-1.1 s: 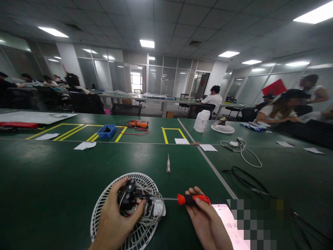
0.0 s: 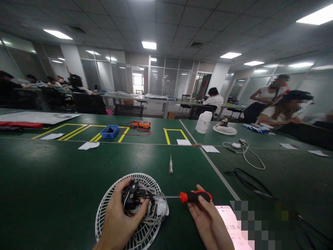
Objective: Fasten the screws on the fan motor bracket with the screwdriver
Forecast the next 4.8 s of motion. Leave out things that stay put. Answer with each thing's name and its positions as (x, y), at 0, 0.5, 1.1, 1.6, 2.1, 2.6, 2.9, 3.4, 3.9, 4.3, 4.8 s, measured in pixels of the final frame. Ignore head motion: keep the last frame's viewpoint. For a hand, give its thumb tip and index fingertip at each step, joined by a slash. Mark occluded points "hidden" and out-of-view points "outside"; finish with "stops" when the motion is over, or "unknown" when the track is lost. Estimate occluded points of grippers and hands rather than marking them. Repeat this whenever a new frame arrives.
white fan grille with black motor assembly: (131, 210) (133, 207) (131, 203) (131, 206) (131, 207) (131, 210) stops

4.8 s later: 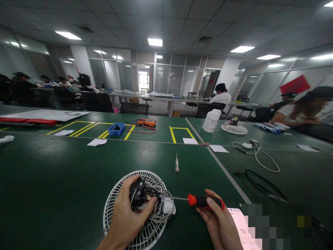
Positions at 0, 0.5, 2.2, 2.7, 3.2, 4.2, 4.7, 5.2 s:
white fan grille with black motor assembly: (138, 208) (138, 208) hidden (69, 199) (69, 199) (69, 199) (100, 199) (128, 199)
red and black screwdriver: (195, 201) (207, 205) (190, 212) (191, 214) (190, 214) (191, 206) stops
right hand: (207, 195)/(206, 190) (215, 191)/(214, 194) (186, 216)/(184, 202) (186, 219)/(185, 198) (190, 217)/(184, 198) (188, 220)/(182, 226) (173, 229)/(169, 204) (167, 233)/(165, 205)

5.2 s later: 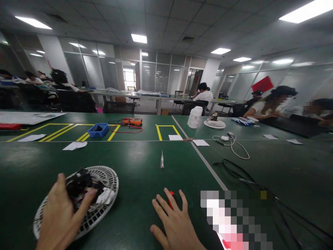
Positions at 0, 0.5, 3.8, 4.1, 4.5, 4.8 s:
white fan grille with black motor assembly: (103, 201) (132, 197) hidden (128, 192) stops
red and black screwdriver: (171, 201) hidden hidden (176, 204) (174, 209) (182, 197)
right hand: (151, 228)/(149, 201) (165, 211)/(156, 198) unknown

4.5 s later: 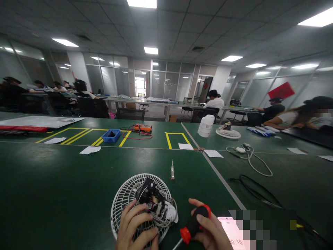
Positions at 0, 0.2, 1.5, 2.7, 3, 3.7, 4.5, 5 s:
red and black screwdriver: (189, 231) (197, 218) (200, 217) (199, 208) (198, 206) (199, 205) (198, 203) (199, 206)
left hand: (148, 225)/(155, 232) (148, 227)/(154, 230) (146, 224)/(154, 225) (148, 212)/(137, 189) (152, 214)/(137, 191) (155, 218)/(138, 193) (155, 217)/(139, 191) (155, 218)/(137, 194)
right hand: (197, 210)/(191, 201) (210, 204)/(206, 205) (217, 208)/(214, 202) (210, 201)/(212, 202) (215, 203)/(210, 197) (217, 199)/(214, 193) (208, 198)/(215, 193) (217, 201)/(211, 197)

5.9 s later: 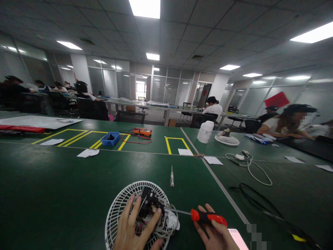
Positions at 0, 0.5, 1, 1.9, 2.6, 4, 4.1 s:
white fan grille with black motor assembly: (139, 217) (139, 218) (138, 221) (139, 221) (139, 221) (139, 226) (139, 226)
left hand: (152, 228)/(160, 212) (152, 228)/(160, 211) (152, 231)/(160, 210) (151, 231)/(159, 211) (152, 232)/(157, 209) (153, 207)/(153, 185) (153, 208)/(149, 183)
right hand: (214, 212)/(208, 205) (211, 211)/(208, 205) (205, 211)/(205, 208) (203, 211)/(203, 204) (203, 213)/(206, 223) (206, 211)/(213, 225) (205, 211)/(212, 225)

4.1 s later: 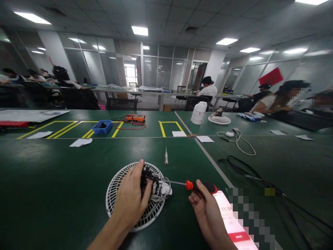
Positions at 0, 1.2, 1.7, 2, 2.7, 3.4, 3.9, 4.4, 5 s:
left hand: (149, 182)/(143, 161) (147, 186)/(146, 169) (147, 187)/(144, 169) (148, 188)/(143, 170) (147, 187)/(143, 170) (147, 189)/(141, 171) (146, 188)/(147, 173) (146, 190)/(151, 179) (145, 190)/(155, 180)
right hand: (195, 179)/(202, 188) (195, 180)/(199, 189) (193, 181)/(196, 182) (196, 181)/(196, 175) (196, 179)/(197, 174) stops

